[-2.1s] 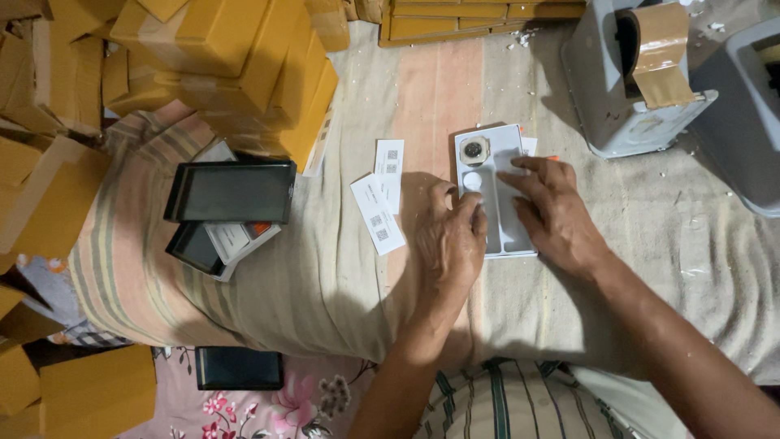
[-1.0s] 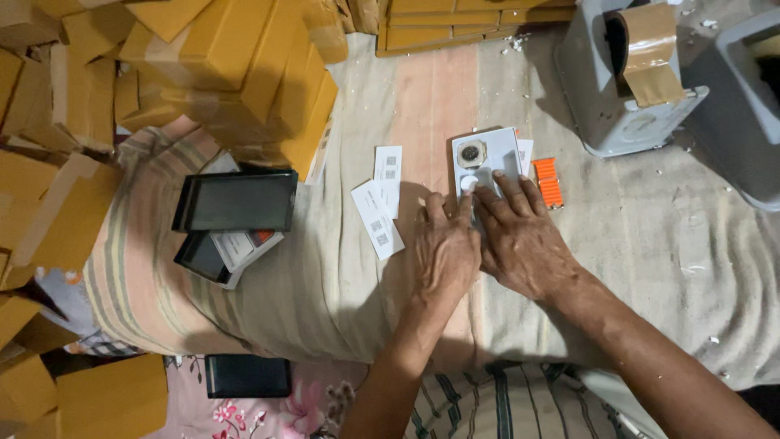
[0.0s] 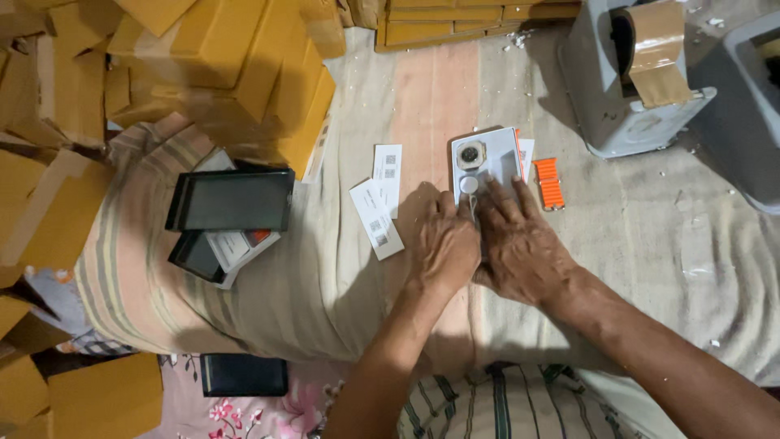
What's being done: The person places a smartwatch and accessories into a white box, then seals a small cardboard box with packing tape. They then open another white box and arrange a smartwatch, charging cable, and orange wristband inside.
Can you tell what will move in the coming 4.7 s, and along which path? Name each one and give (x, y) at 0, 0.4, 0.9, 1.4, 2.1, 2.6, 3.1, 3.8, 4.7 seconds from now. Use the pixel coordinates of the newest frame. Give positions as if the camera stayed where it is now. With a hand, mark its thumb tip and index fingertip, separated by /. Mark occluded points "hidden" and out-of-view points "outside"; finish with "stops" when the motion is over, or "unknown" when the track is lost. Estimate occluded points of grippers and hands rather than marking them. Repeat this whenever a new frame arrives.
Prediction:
white smartwatch box tray: (489, 193) (490, 194) (490, 191) (493, 191) (491, 193) (488, 191) (474, 195) (504, 185) (504, 185)
long orange watch strap: (518, 141) (518, 141) (518, 141) (518, 141) (518, 141) (518, 141) (536, 160) (650, 204) (640, 208)
short orange watch strap with buckle: (550, 184) (550, 184) (550, 184) (550, 184) (550, 184) (550, 184) (601, 197) (675, 215) (644, 239)
white charging cable: (469, 188) (470, 185) (470, 191) (470, 183) (467, 185) (466, 187) (453, 194) (483, 179) (483, 179)
left hand: (465, 230)/(461, 205) (475, 236)/(461, 205) (469, 256)/(466, 229) (485, 228)/(472, 193) (537, 257)/(479, 178) (498, 261)/(500, 244) (482, 262)/(483, 249) (639, 215)/(609, 222) (629, 221)/(621, 215)
right hand: (464, 269)/(472, 205) (474, 280)/(480, 223) (470, 291)/(476, 219) (463, 296)/(483, 210) (525, 284)/(567, 228) (574, 229)/(581, 200) (532, 181)/(566, 162) (660, 230)/(687, 223) (640, 208)/(654, 201)

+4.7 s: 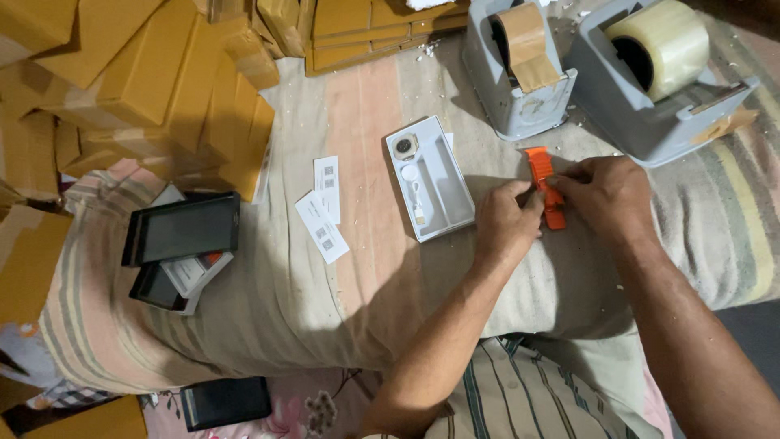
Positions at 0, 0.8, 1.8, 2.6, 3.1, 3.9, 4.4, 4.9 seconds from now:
strip of clear tape: hidden hidden (699, 71) (713, 115) (694, 143) (702, 128) (695, 149) (715, 151)
left hand: (542, 194)/(538, 191) (538, 189)/(531, 188) (666, 62)/(646, 82) (676, 83)/(646, 102) (671, 133)/(671, 161) (683, 125)/(687, 164) (683, 128)/(666, 183) (720, 126)/(726, 150)
right hand: (554, 182)/(567, 174) (549, 186)/(563, 181) (736, 65)/(749, 59) (752, 120)/outside (729, 141)/(744, 120) (746, 115)/outside (728, 142)/(759, 123) (725, 148)/(741, 132)

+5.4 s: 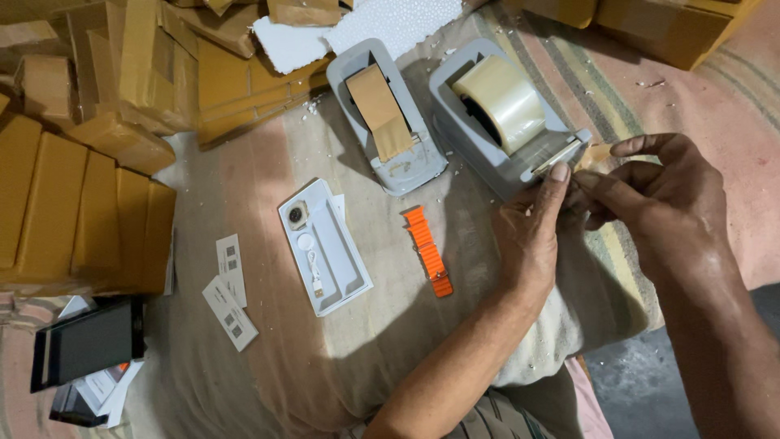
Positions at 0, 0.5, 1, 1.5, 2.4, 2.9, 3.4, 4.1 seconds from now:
strip of clear tape: (570, 185) (562, 180) (563, 180) (579, 188) (560, 235) (398, 247) (359, 254) (359, 247)
left hand: (561, 167)/(579, 192) (533, 167)/(565, 175) (544, 162)/(573, 181) (568, 168)/(579, 172) (530, 262)/(521, 261) (360, 300)/(335, 275) (357, 320)/(342, 301) (353, 322)/(339, 303)
right hand: (593, 173)/(625, 152) (593, 162)/(623, 136) (593, 172)/(626, 149) (603, 193)/(631, 170) (579, 250)/(590, 220) (408, 241)/(406, 201) (364, 254)/(376, 207) (366, 248)/(377, 202)

